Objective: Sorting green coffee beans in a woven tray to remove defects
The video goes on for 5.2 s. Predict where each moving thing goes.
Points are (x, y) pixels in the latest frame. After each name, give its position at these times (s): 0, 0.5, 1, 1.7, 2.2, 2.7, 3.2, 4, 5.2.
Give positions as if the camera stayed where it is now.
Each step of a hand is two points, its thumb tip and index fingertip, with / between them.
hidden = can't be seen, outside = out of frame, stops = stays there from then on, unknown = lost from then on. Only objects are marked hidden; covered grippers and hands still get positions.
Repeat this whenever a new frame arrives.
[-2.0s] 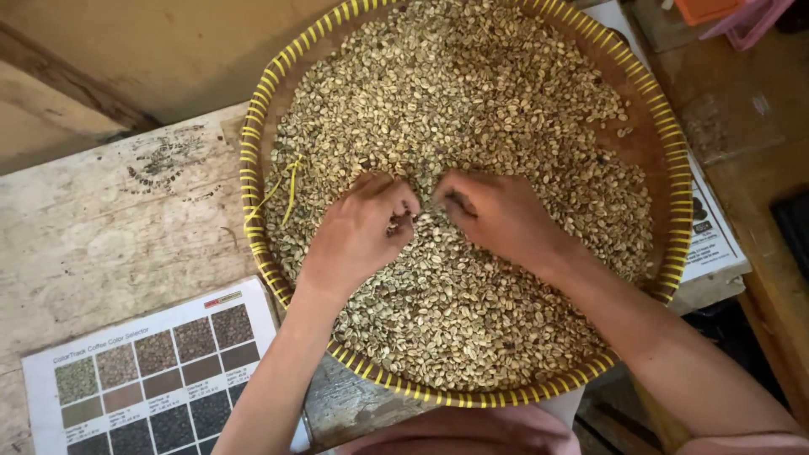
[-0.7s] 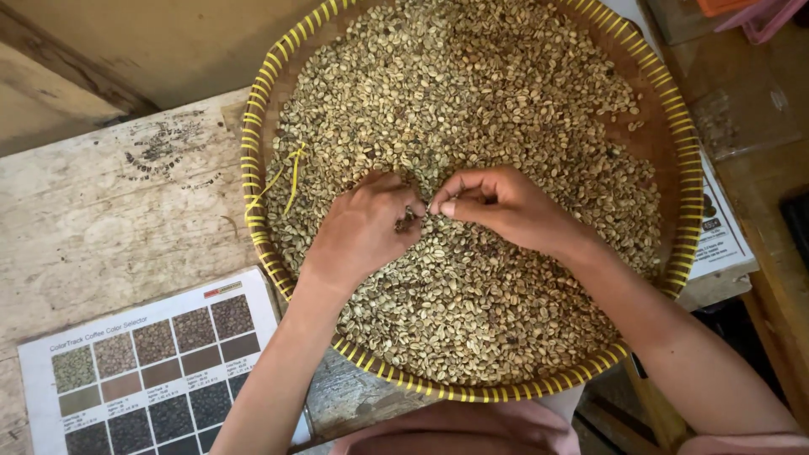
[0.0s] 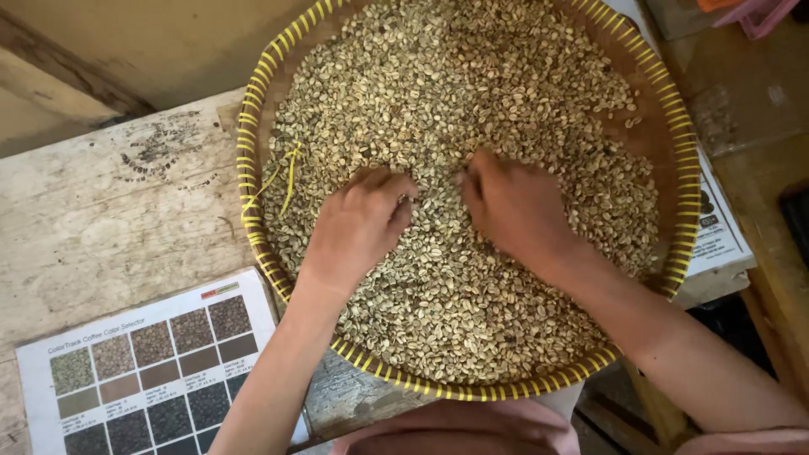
left hand: (403, 209)/(414, 198) (410, 208)/(414, 192) (426, 221)/(434, 213) (427, 220)/(440, 213) (432, 216)/(441, 213) (432, 217)/(442, 211) (442, 225)/(445, 219) (423, 206)/(445, 205) (411, 188)/(417, 182)
right hand: (465, 183)/(472, 176) (441, 200)/(460, 192) (485, 156)/(463, 156) (504, 219)/(486, 201) (493, 230)/(479, 212) (492, 207)/(479, 198) (516, 170)/(495, 182) (495, 183)/(486, 166) (521, 186)/(502, 168)

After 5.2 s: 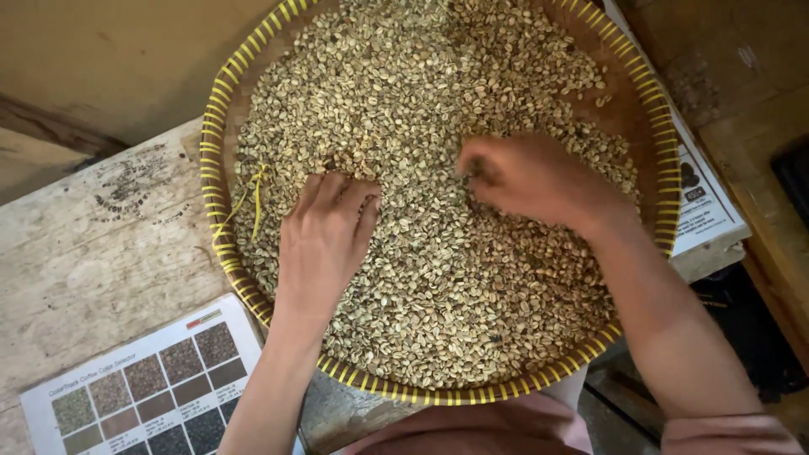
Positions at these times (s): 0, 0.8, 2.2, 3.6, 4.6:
left hand: (370, 200)/(375, 193) (403, 246)/(403, 238) (368, 206)/(386, 198) (394, 223)/(396, 216) (370, 215)/(385, 209)
right hand: (481, 185)/(460, 169) (456, 184)/(449, 179) (454, 222)/(438, 199) (463, 179)/(450, 169) (442, 197)/(423, 186)

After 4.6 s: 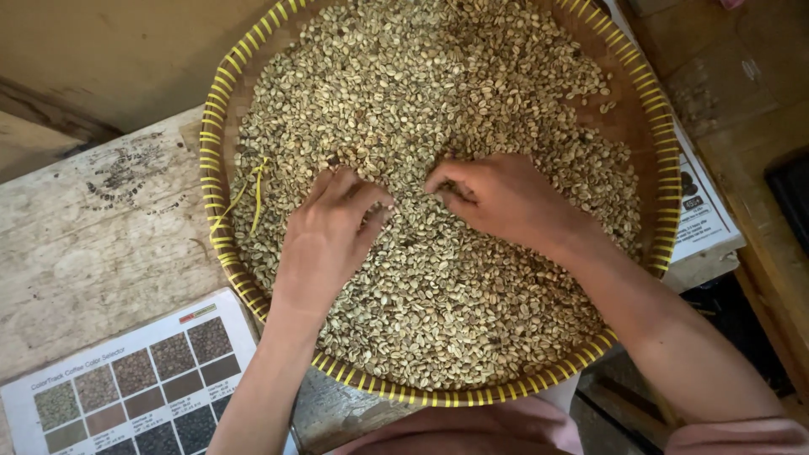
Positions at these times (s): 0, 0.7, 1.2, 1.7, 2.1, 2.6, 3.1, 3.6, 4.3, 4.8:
left hand: (375, 212)/(390, 207) (388, 217)/(401, 213) (370, 208)/(383, 205) (376, 207)/(390, 195) (383, 211)/(398, 199) (383, 214)/(398, 202) (385, 213)/(411, 201) (387, 212)/(398, 201) (347, 190)/(364, 187) (360, 203)/(373, 196)
right hand: (448, 197)/(429, 185) (446, 191)/(431, 184) (445, 202)/(430, 193) (448, 177)/(435, 186) (456, 161)/(443, 179) (451, 162)/(424, 169) (461, 165)/(438, 171) (464, 160)/(451, 136) (433, 233)/(396, 247) (444, 179)/(431, 173)

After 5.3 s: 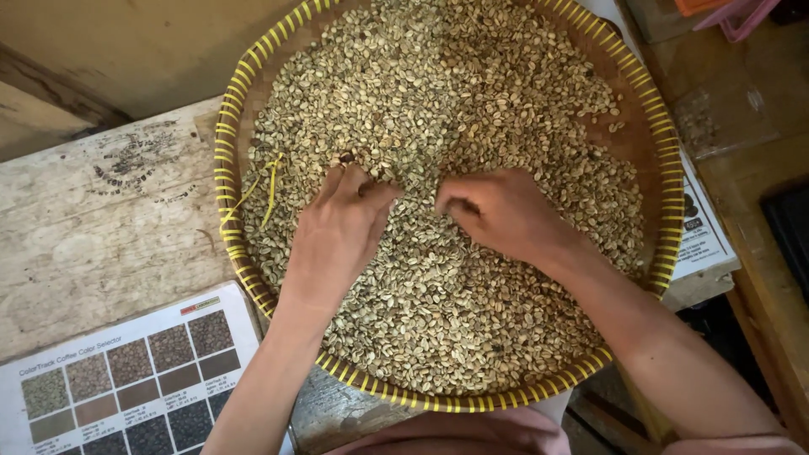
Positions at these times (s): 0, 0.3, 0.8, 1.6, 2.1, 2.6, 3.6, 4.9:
left hand: (381, 201)/(403, 197) (383, 204)/(401, 202) (387, 206)/(397, 206) (390, 202)/(398, 192) (428, 244)/(426, 218) (409, 216)/(413, 206) (412, 219)/(413, 212) (440, 260)/(445, 253)
right hand: (451, 202)/(432, 202) (461, 194)/(447, 195) (477, 176)/(465, 170) (469, 265)/(452, 216) (451, 197)/(450, 167) (466, 230)/(448, 196) (484, 257)/(469, 236) (486, 204)/(469, 209)

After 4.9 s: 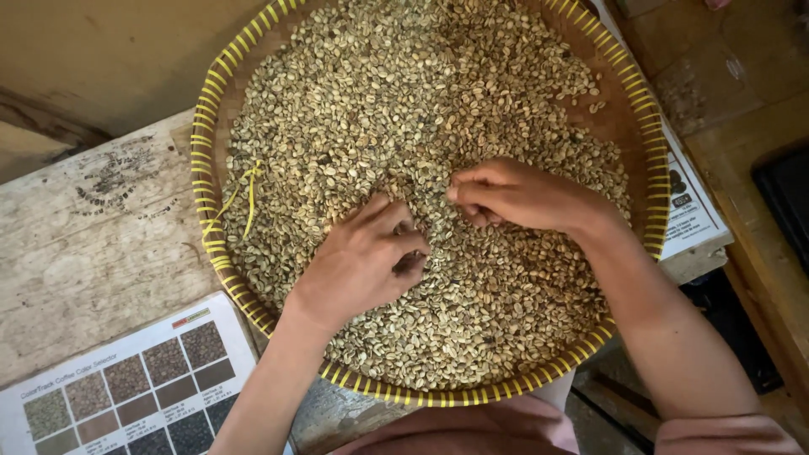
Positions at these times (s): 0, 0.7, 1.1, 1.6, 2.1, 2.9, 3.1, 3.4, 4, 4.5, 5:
left hand: (419, 257)/(424, 250) (418, 250)/(418, 239) (416, 248)/(413, 236) (420, 248)/(420, 234) (419, 243)/(419, 233) (420, 251)/(420, 249) (422, 251)/(419, 249) (421, 248)/(421, 246) (417, 248)/(422, 241) (418, 248)/(418, 244) (414, 247)/(414, 238)
right hand: (463, 197)/(449, 203) (454, 206)/(452, 224) (460, 269)/(449, 253) (450, 223)/(445, 220) (480, 148)/(468, 176) (492, 271)/(473, 260) (486, 272)/(472, 264) (483, 265)/(472, 258) (472, 178)/(452, 177) (475, 167)/(448, 164) (529, 98)/(512, 96)

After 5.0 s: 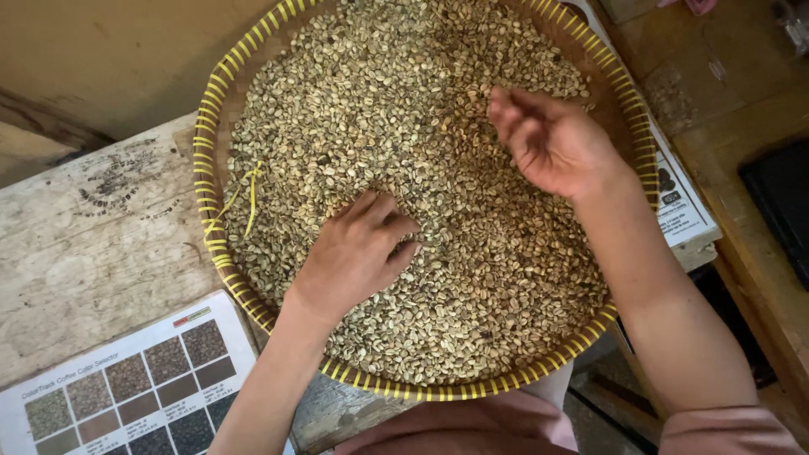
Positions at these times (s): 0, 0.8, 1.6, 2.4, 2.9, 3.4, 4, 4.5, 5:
left hand: (410, 244)/(411, 234) (351, 201)/(364, 189) (354, 194)/(354, 181) (412, 242)/(416, 235) (365, 210)/(382, 205) (358, 199)/(374, 192) (378, 211)/(381, 203) (379, 231)/(382, 223) (388, 240)/(386, 228)
right hand: (520, 99)/(503, 97) (410, 209)/(422, 219) (503, 89)/(516, 122) (495, 185)/(516, 188) (437, 233)/(422, 221) (492, 225)/(486, 206) (445, 217)/(437, 202) (429, 243)/(418, 220) (413, 226)/(401, 217)

